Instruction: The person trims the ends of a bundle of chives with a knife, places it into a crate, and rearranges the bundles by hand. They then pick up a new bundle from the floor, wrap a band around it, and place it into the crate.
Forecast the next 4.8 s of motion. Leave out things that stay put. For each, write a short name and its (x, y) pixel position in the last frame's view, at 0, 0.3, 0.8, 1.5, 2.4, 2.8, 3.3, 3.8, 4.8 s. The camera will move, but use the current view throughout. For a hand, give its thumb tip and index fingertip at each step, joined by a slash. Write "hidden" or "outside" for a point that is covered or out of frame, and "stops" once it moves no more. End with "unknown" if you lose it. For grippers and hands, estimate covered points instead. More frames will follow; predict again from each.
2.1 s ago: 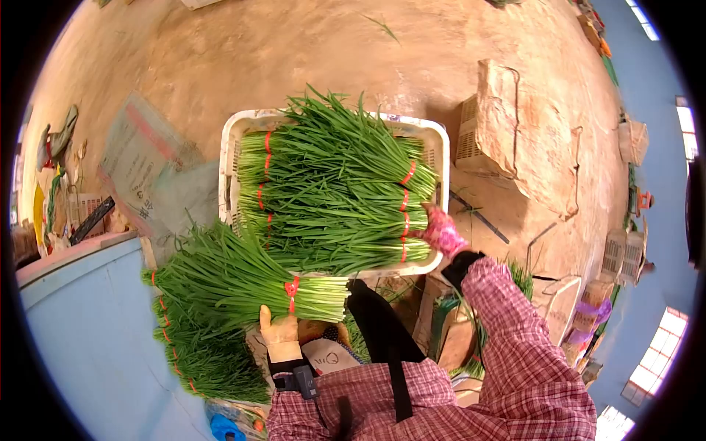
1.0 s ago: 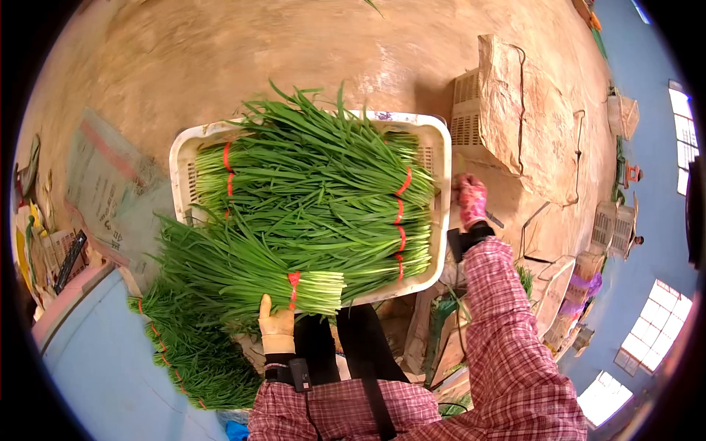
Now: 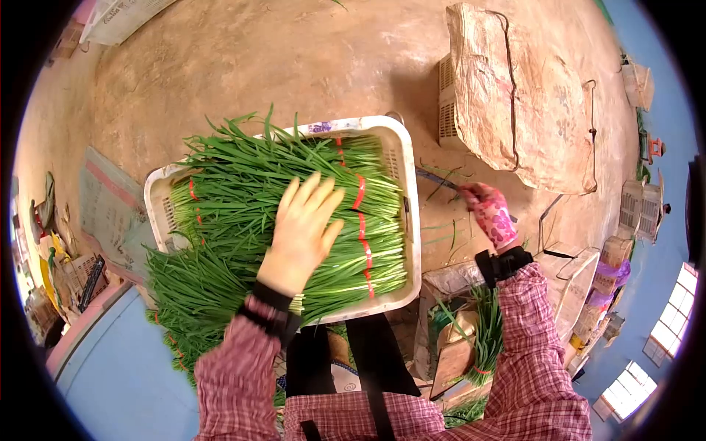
chive bundle with red band: (212, 291) (212, 291) (212, 291) (212, 291) (212, 291) (212, 291) (212, 291) (205, 305) (188, 271)
chive bundle with red band: (298, 174) (298, 174) (298, 174) (306, 170) (299, 200) (291, 205) (287, 210) stops
left hand: (333, 224)/(334, 195) (322, 223)/(330, 183) (336, 222)/(349, 169) (333, 190)/(351, 157) (333, 219)/(343, 182) (327, 219)/(322, 170) (294, 240)/(282, 196) (254, 347)/(255, 337) (237, 320)/(252, 289)
right hand: (460, 191)/(457, 188) (356, 165)/(358, 162) (478, 224)/(480, 216) (320, 223)/(329, 206) (317, 256)/(325, 229) (325, 250)/(328, 227) (333, 221)/(333, 193) (287, 333)/(273, 300) (251, 338)/(237, 260)

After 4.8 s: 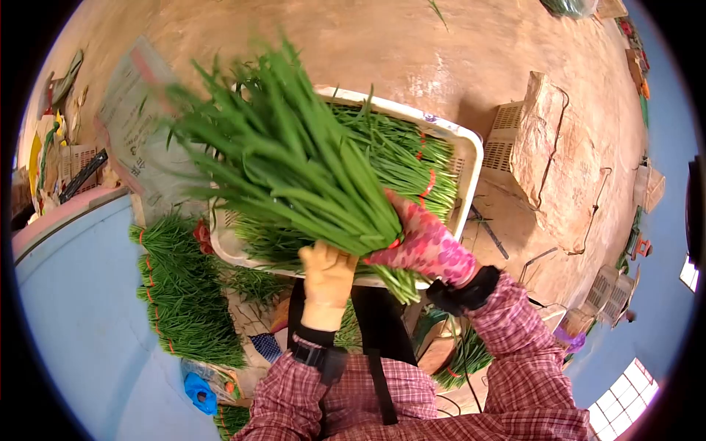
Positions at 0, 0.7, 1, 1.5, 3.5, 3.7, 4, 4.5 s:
chive bundle with red band: (309, 182) (374, 141) (373, 134) (393, 144) (374, 134) stops
left hand: (321, 250)/(338, 225) (409, 194)/(402, 171) (438, 202)/(446, 165) (406, 162)/(415, 125) (340, 227)/(362, 228) (332, 253)/(358, 247) (379, 177)/(389, 139) (367, 148)/(368, 112)
right hand: (370, 263)/(375, 189) (435, 173)/(429, 133) (436, 166)/(429, 134) (431, 162)/(431, 134) (379, 270)/(378, 270) (384, 272)/(387, 272) (397, 174)/(407, 144) (389, 158)/(390, 131)

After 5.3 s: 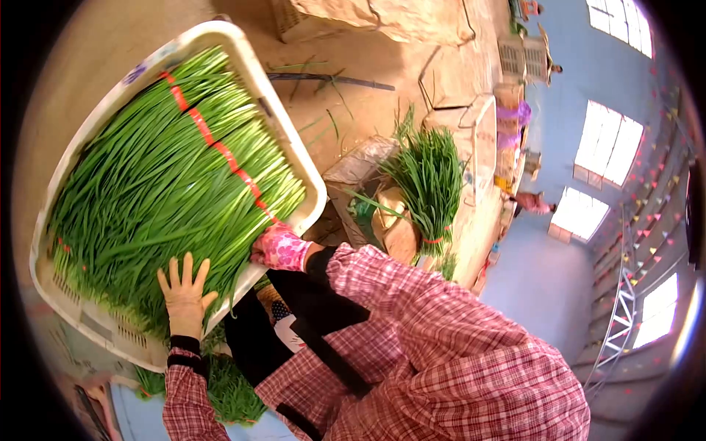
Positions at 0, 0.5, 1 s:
left hand: (214, 293)/(204, 259) (214, 288)/(203, 253) (226, 322)/(205, 288)
right hand: (254, 263)/(260, 257) (249, 249)/(251, 243) (266, 214)/(270, 210)

